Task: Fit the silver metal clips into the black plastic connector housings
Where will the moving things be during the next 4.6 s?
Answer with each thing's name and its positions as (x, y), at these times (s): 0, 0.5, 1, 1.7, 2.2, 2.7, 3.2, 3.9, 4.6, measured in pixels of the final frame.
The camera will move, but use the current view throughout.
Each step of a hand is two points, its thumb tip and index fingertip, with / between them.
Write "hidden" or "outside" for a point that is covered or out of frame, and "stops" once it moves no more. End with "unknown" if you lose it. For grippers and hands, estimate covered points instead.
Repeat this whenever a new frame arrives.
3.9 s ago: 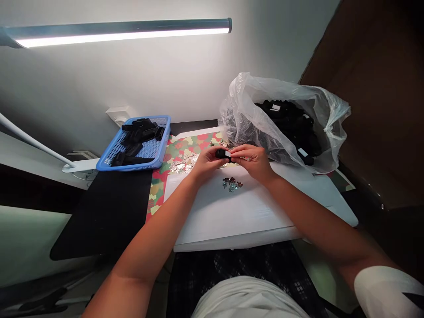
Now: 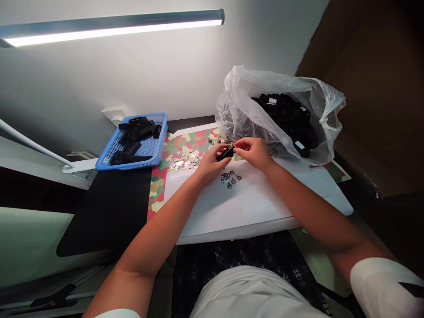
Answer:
black plastic connector housing with white label: (225, 154) (230, 157) (238, 160) (228, 152) (213, 141) (219, 147) (223, 148) (227, 152) (235, 159)
left hand: (230, 159)/(232, 149) (234, 163)/(236, 153) (230, 153)/(228, 152) (226, 152)/(224, 142) (214, 140)/(209, 143) (217, 144)/(213, 143) (225, 154)/(222, 147) (228, 157)/(232, 155) (229, 162)/(242, 155)
right hand: (234, 149)/(233, 148) (238, 149)/(233, 150) (234, 151)/(229, 153) (234, 145)/(229, 142) (237, 151)/(237, 152) (233, 150)/(233, 143) (234, 147)/(235, 144) (237, 146)/(233, 143) (229, 157)/(232, 153)

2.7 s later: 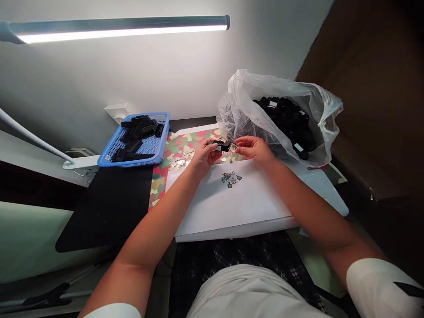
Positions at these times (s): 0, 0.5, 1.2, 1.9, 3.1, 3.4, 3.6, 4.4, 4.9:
black plastic connector housing with white label: (221, 147) (224, 148) (228, 152) (236, 159) (225, 147) (226, 147) (227, 149) (233, 152) (233, 155)
left hand: (218, 144)/(214, 143) (226, 154)/(223, 147) (229, 156)/(233, 155) (230, 162)/(243, 155) (228, 153)/(228, 143) (230, 154)/(229, 144) (232, 156)/(231, 146) (231, 155)/(234, 142) (235, 158)/(237, 151)
right hand: (234, 150)/(234, 143) (235, 148)/(236, 144) (239, 146)/(234, 143) (231, 156)/(233, 154) (232, 150)/(232, 145) (230, 152)/(233, 148) (230, 154)/(234, 150) (235, 143)/(234, 144) (236, 152)/(233, 146)

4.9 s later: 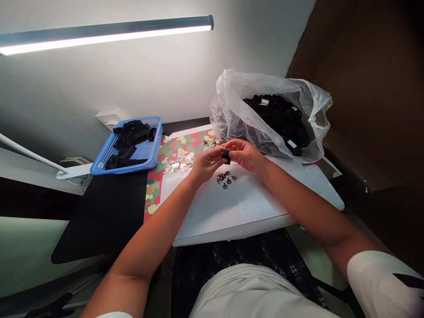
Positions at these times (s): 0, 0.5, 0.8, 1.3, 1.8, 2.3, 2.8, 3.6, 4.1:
left hand: (227, 160)/(230, 152) (230, 162)/(233, 159) (223, 154)/(223, 144) (222, 155)/(219, 152) (219, 150)/(219, 150) (217, 147)/(216, 150) (207, 141)/(212, 145) (155, 124)/(160, 120) (155, 148)/(142, 129)
right hand: (228, 154)/(225, 148) (228, 156)/(226, 150) (222, 154)/(215, 147) (222, 156)/(220, 147) (220, 155)/(217, 145) (218, 157)/(216, 144) (279, 106)/(275, 108) (225, 180)/(225, 182) (228, 184)/(222, 184)

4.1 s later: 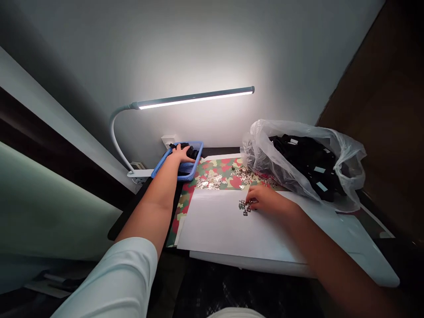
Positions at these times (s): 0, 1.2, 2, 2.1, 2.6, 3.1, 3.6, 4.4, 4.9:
bunch of black plastic connector housings: (186, 152) (189, 151) (189, 152) (189, 150) (187, 144) (195, 196) (194, 194) (193, 188) (193, 188)
black plastic connector housing: hidden hidden hidden hidden hidden hidden hidden (182, 209) (233, 183)
left hand: (196, 163)/(190, 147) (194, 161)/(193, 147) (192, 163)/(190, 149) (190, 160)/(189, 146) (186, 158)/(195, 140) (187, 207)/(205, 189) (185, 204)/(198, 187) (181, 208)/(184, 207) (232, 173)/(238, 191)
right hand: (252, 208)/(246, 207) (248, 206)/(243, 204) (247, 205)/(242, 203) (247, 206)/(242, 203) (249, 206)/(244, 205) (250, 207)/(246, 206) (253, 204)/(247, 204) (255, 200)/(253, 205) (251, 198)/(249, 200)

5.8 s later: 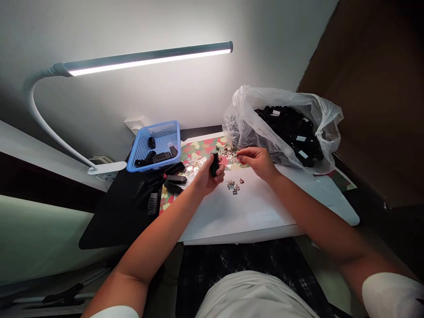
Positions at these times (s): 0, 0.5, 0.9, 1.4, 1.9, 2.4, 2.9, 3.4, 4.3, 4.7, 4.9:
black plastic connector housing: (214, 164) (228, 161) (228, 163) (222, 161) (231, 169) (230, 168) (231, 168) (230, 167) (231, 169) (231, 169) (234, 173)
left hand: (216, 153)/(221, 162) (228, 163)/(229, 158) (229, 163)/(230, 161) (229, 167)/(220, 158) (235, 176)/(230, 169) (234, 174)/(229, 167) (235, 172)/(229, 164) (231, 166)/(235, 165) (231, 165)/(233, 167) (232, 166)/(234, 170) (239, 173)/(239, 175)
right hand: (236, 157)/(236, 155) (237, 156)/(238, 157) (238, 156)/(238, 157) (238, 159)/(239, 160) (236, 163)/(237, 163) (234, 163)/(236, 162) (239, 161)/(240, 164) (245, 158)/(245, 163) (237, 159)/(239, 162) (237, 162)/(232, 160) (240, 163)/(234, 165)

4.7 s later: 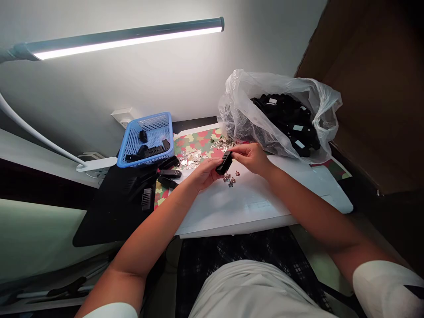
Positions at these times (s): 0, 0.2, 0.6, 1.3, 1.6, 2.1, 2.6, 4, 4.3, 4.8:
black plastic connector housing: (225, 163) (228, 167) (229, 169) (228, 172) (230, 174) (236, 170) (237, 175) (207, 154) (210, 154) (212, 150)
small silver metal clip: hidden hidden hidden hidden hidden hidden hidden hidden (233, 150) (228, 158)
left hand: (225, 159)/(227, 163) (232, 166)/(233, 168) (227, 158)/(230, 165) (230, 162)/(231, 169) (231, 164)/(231, 172) (227, 163)/(225, 164) (228, 165)/(225, 173) (207, 149)/(211, 149) (208, 152)/(214, 147) (218, 155)/(216, 147)
right hand: (231, 154)/(225, 153) (234, 156)/(228, 157) (231, 157)/(226, 161) (232, 160)/(232, 166) (231, 160)/(228, 163) (228, 161)/(226, 165) (227, 165)/(225, 170) (239, 152)/(233, 149) (234, 150)/(233, 150) (227, 159)/(229, 155)

